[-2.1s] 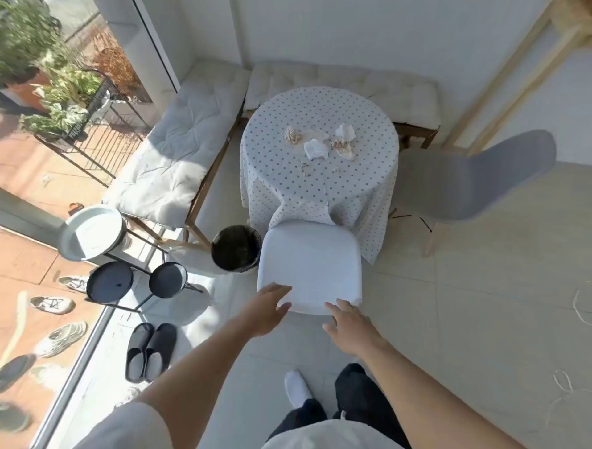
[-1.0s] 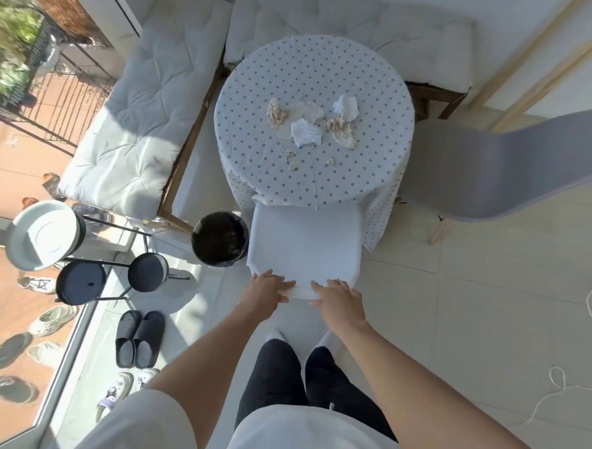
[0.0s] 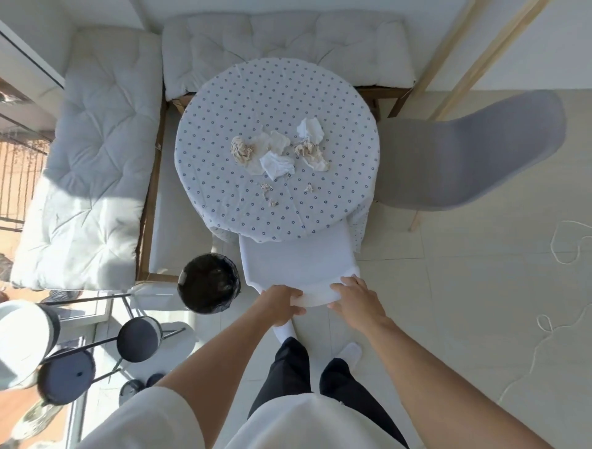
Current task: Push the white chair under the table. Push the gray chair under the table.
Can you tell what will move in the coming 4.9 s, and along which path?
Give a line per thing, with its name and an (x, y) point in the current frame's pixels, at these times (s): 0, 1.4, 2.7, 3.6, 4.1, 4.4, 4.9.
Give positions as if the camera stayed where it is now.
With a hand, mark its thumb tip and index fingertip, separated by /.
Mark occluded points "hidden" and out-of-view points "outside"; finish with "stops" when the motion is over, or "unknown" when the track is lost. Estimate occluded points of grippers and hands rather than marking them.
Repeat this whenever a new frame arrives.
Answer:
white chair: (300, 266) (325, 265) stops
gray chair: (467, 159) (467, 159) (467, 159) (469, 138) (450, 137) (435, 137) (433, 128)
left hand: (304, 307)/(299, 290) (554, 223)/(542, 212) (545, 133)/(531, 136) (566, 115)/(537, 128) (540, 120)/(510, 133) (520, 124)/(491, 137) (505, 107)/(483, 120)
right hand: (331, 302)/(333, 283) outside (572, 109)/(547, 106) (564, 110)/(535, 111) (537, 113)/(510, 115) (518, 119)/(496, 120) (505, 101)/(485, 100)

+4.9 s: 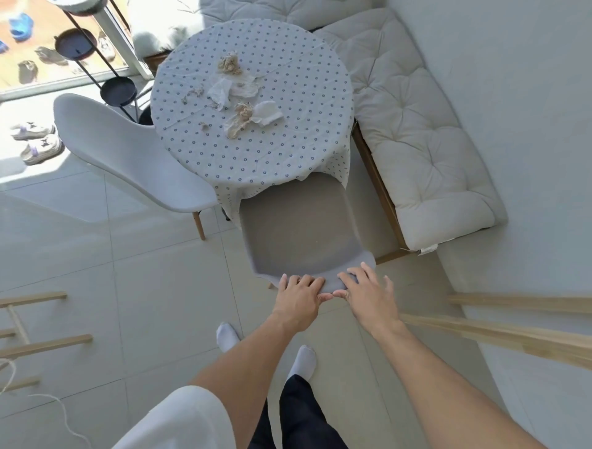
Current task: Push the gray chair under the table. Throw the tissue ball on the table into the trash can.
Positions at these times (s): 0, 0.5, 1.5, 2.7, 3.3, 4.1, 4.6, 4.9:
gray chair: (303, 233) (305, 231) (316, 225) (299, 202) (291, 201) stops
left hand: (328, 293)/(319, 281) (323, 293)/(311, 283) (336, 282)/(327, 273) (291, 232)/(288, 224) (167, 164)/(177, 157) (5, 78)/(27, 75) (68, 31)/(86, 35) (100, 14)/(117, 23)
right hand: (335, 290)/(342, 276) (332, 292)/(342, 280) (347, 279)/(355, 268) (312, 232)/(319, 225) (233, 191)/(254, 183) (142, 99)/(165, 98) (149, 85)/(169, 90) (145, 72)/(169, 80)

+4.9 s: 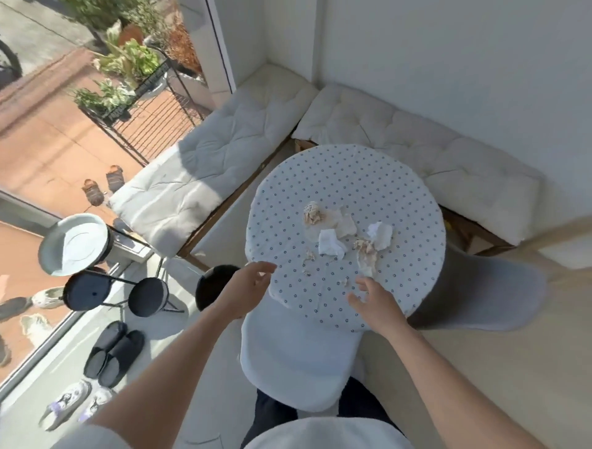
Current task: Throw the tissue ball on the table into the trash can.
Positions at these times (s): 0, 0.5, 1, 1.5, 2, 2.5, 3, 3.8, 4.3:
brown crumpled tissue ball: (313, 213) (313, 213) (313, 213) (313, 213) (311, 214) (311, 218) (287, 219) (181, 264) (188, 275)
white crumpled tissue: (331, 243) (331, 243) (331, 243) (331, 243) (332, 242) (331, 246) (325, 247) (229, 276) (229, 290)
left hand: (267, 274)/(276, 268) (283, 268)/(283, 253) (308, 272)/(314, 251) (300, 246)/(304, 244) (310, 224)/(313, 198) (307, 220)/(315, 213) (287, 220)/(293, 214) (178, 262)/(182, 253) (178, 283)/(178, 266)
right hand: (348, 293)/(354, 281) (330, 292)/(341, 280) (339, 284)/(341, 277) (332, 249)/(332, 246) (320, 241)/(341, 232) (329, 249)/(333, 237) (323, 244)/(322, 239) (211, 267)/(210, 266) (201, 281)/(208, 273)

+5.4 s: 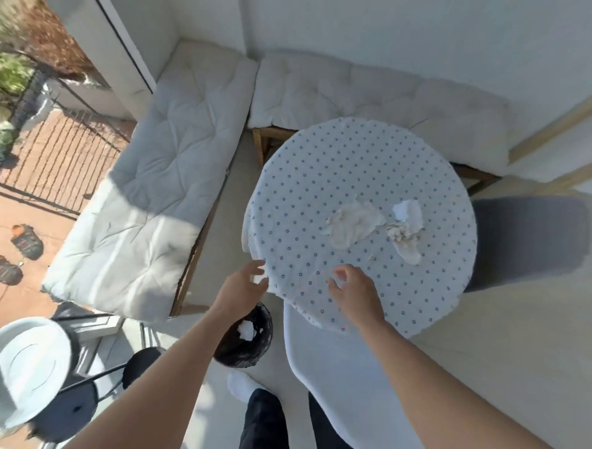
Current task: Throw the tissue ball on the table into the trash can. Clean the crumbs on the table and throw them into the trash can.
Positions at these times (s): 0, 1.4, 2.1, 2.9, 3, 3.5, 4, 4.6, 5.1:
flat beige tissue: (353, 223) (367, 218) (324, 229) (205, 316) (201, 325) (212, 335) (241, 326) stops
white and stained tissue bunch: (405, 231) (397, 227) (368, 232) (246, 320) (240, 322) (228, 330) (219, 334) hidden hidden
left hand: (267, 278)/(265, 260) (368, 224)/(369, 217) (323, 231)/(326, 226) (199, 322)/(200, 318) (195, 331)/(196, 327) (208, 343)/(205, 334) (199, 360)/(199, 348) (218, 324)/(222, 311) (287, 265)/(289, 254)
right hand: (331, 279)/(335, 272) (402, 236)/(403, 223) (373, 243)/(374, 229) (248, 321)/(246, 307) (244, 327)/(246, 315) (232, 341)/(236, 326) (236, 345)/(240, 330) (262, 316)/(265, 302) (341, 275)/(345, 266)

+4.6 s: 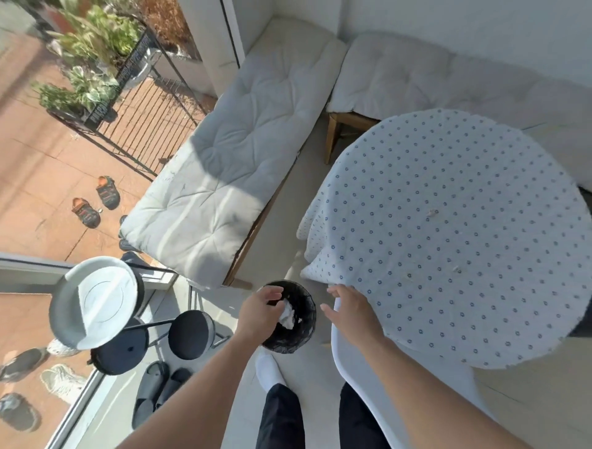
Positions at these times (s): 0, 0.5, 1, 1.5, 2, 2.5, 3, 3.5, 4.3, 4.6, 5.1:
small tissue crumbs: (456, 269) (456, 269) (456, 269) (456, 269) (456, 269) (432, 257) (372, 271) (279, 301) hidden hidden hidden
left hand: (279, 302)/(283, 290) (363, 256)/(366, 245) (432, 230)/(429, 207) (430, 220)/(431, 222) (426, 288)/(426, 255) (417, 264)/(417, 263) (361, 279)/(366, 277) (282, 300)/(283, 299) (293, 289)/(294, 282) (350, 266)/(347, 246) (367, 262)/(360, 230)
right hand: (324, 305)/(329, 291) (423, 281)/(427, 271) (464, 271)/(467, 263) (461, 269)/(463, 267) (443, 276)/(451, 260) (453, 274)/(450, 270) (407, 296)/(405, 292) (317, 315)/(314, 313) (353, 294)/(354, 292) (409, 283)/(414, 275) (418, 264)/(416, 258)

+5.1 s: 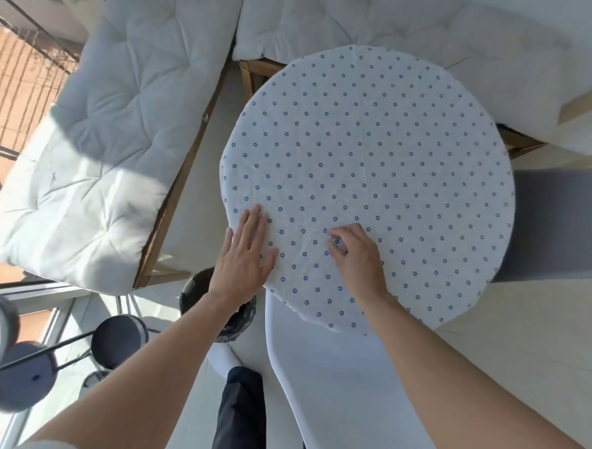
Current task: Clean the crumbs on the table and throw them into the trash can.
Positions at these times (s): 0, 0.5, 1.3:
right hand: (332, 242)/(330, 235) (354, 253)/(355, 248) (344, 261)/(344, 260)

